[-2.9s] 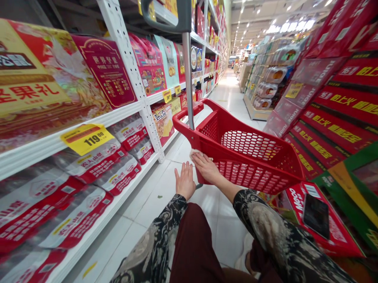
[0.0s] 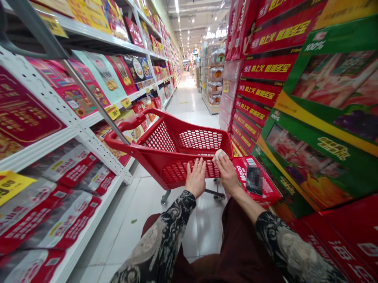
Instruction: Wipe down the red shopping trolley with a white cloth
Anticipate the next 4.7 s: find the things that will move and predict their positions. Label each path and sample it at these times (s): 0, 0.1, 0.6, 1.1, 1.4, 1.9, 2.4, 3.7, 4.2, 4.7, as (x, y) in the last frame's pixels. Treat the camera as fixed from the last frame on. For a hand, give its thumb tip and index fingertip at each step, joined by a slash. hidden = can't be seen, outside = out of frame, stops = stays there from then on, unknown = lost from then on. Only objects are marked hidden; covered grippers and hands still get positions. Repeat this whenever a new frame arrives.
red shopping trolley: (180, 153) (181, 153) (181, 152) (178, 149) stops
white cloth: (219, 156) (219, 162) (227, 157) (233, 151) (206, 149) (216, 150) (215, 151) (215, 157) (196, 155) (185, 153)
left hand: (202, 179)/(205, 162) (204, 180)/(208, 163) (209, 178)/(213, 162) (190, 168)/(191, 153) (190, 168)/(191, 153) (180, 165)/(179, 150) (182, 167)/(182, 152) (213, 159)/(214, 153) (194, 159)/(198, 154) (185, 156)/(188, 152)
right hand: (222, 170)/(215, 161) (222, 174)/(215, 166) (229, 172)/(224, 160) (234, 165)/(230, 152) (206, 163)/(201, 151) (214, 164)/(211, 151) (216, 163)/(212, 152) (221, 164)/(220, 152) (214, 166)/(211, 155) (212, 165)/(209, 154)

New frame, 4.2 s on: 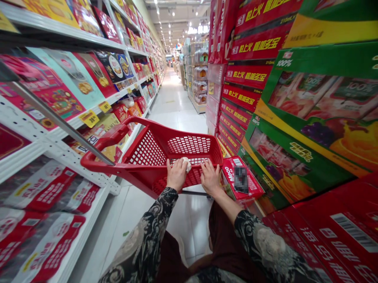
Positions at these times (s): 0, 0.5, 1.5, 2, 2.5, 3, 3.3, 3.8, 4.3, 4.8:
white cloth: (186, 164) (175, 163) (155, 162) (148, 162) (159, 162) (180, 161) (194, 161) (190, 161) (183, 163) (202, 161)
left hand: (185, 169)/(188, 163) (175, 167)/(178, 162) (152, 169)/(157, 161) (144, 169)/(149, 160) (157, 169)/(162, 160) (179, 168)/(183, 161) (192, 168)/(195, 161) (187, 169)/(186, 156) (175, 176)/(178, 162) (176, 176)/(177, 162)
right hand: (204, 173)/(201, 163) (202, 172)/(199, 161) (197, 175)/(192, 164) (194, 174)/(190, 163) (201, 172)/(197, 160) (206, 170)/(203, 158) (202, 172)/(198, 160) (191, 175)/(186, 162) (184, 169)/(181, 166) (204, 170)/(199, 162)

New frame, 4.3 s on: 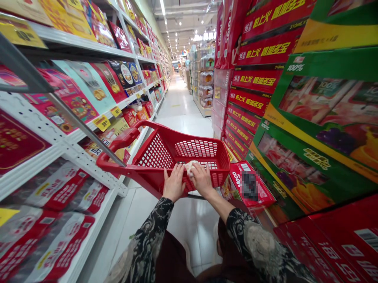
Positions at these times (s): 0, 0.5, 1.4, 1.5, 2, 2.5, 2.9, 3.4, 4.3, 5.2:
red shopping trolley: (174, 161) (174, 162) (171, 160) (171, 160) (175, 158) (170, 162) (169, 161) (171, 160) (166, 164) (168, 165)
white cloth: (191, 167) (210, 166) (217, 161) (209, 162) (212, 155) (197, 161) (199, 154) (194, 153) (154, 168) (124, 169)
left hand: (183, 181)/(185, 166) (184, 180)/(185, 167) (179, 178)/(178, 165) (180, 178)/(179, 164) (179, 177)/(179, 163) (176, 179)/(174, 167) (181, 178)/(180, 163) (179, 181)/(179, 165) (139, 192)/(132, 175) (136, 192)/(122, 174)
right hand: (192, 174)/(189, 170) (212, 175)/(206, 166) (217, 165)/(213, 161) (210, 166)/(206, 161) (212, 160)/(208, 155) (197, 166)/(193, 161) (198, 160)/(195, 155) (194, 158)/(191, 154) (159, 178)/(150, 172) (138, 184)/(125, 184)

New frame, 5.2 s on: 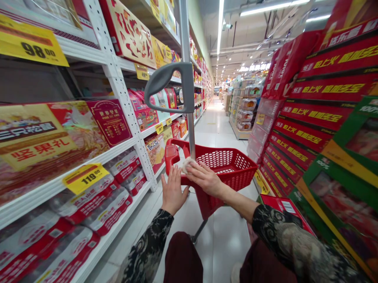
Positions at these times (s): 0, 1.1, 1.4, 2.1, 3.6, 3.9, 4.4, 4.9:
white cloth: (187, 164) (189, 160) (190, 146) (198, 177) (198, 194) (201, 194) (198, 199) (197, 195)
left hand: (186, 185)/(181, 168) (185, 190)/(183, 173) (184, 189)/(181, 171) (186, 198)/(184, 180) (188, 213)/(191, 195) (193, 213)/(195, 196) (197, 207)/(205, 201) (186, 216)/(186, 197)
right hand: (194, 178)/(186, 175) (195, 174)/(185, 170) (197, 161)/(185, 156) (202, 190)/(194, 186) (200, 204)/(194, 199) (206, 201)/(200, 193) (200, 211)/(196, 199) (199, 207)/(191, 202)

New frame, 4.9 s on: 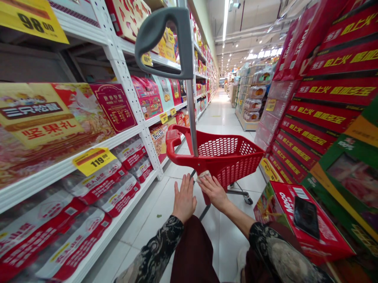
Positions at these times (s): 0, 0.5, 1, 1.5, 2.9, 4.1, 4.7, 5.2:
red shopping trolley: (215, 159) (215, 158) (215, 158) (215, 158) (215, 157) (226, 145) (232, 143) (236, 144)
white cloth: (204, 178) (203, 166) (205, 158) (205, 173) (214, 155) (242, 149) (251, 144) (265, 144)
left hand: (193, 197)/(193, 178) (194, 190)/(195, 171) (194, 186)/(195, 168) (195, 187)/(197, 170) (183, 164)/(179, 150) (221, 156)/(216, 144) (227, 152)/(221, 139) (223, 152)/(218, 139)
right hand: (206, 189)/(198, 184) (203, 178)/(196, 171) (207, 171)/(199, 164) (207, 185)/(199, 180) (219, 166)/(211, 154) (244, 160)/(239, 146) (254, 152)/(245, 143) (266, 157)/(258, 142)

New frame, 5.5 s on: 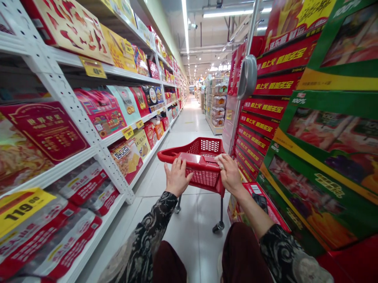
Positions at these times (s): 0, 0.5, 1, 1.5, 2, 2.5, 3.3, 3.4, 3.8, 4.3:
white cloth: (220, 160) (218, 159) (217, 159) (218, 156) (206, 155) (203, 162) (209, 165) (204, 164) (199, 162) (190, 160)
left hand: (191, 171)/(186, 160) (189, 169)/(182, 157) (186, 178)/(183, 161) (186, 178)/(184, 161) (185, 178)/(183, 161) (206, 167)/(204, 155) (210, 173)/(211, 162) (202, 173)/(204, 163) (200, 170)/(201, 159) (191, 167)/(192, 158)
right hand: (224, 169)/(217, 158) (217, 170)/(213, 158) (216, 171)/(212, 157) (219, 169)/(213, 155) (208, 167)/(201, 153) (209, 171)/(208, 157) (215, 171)/(212, 158) (216, 171)/(213, 158) (215, 170)/(213, 157) (226, 166)/(226, 154)

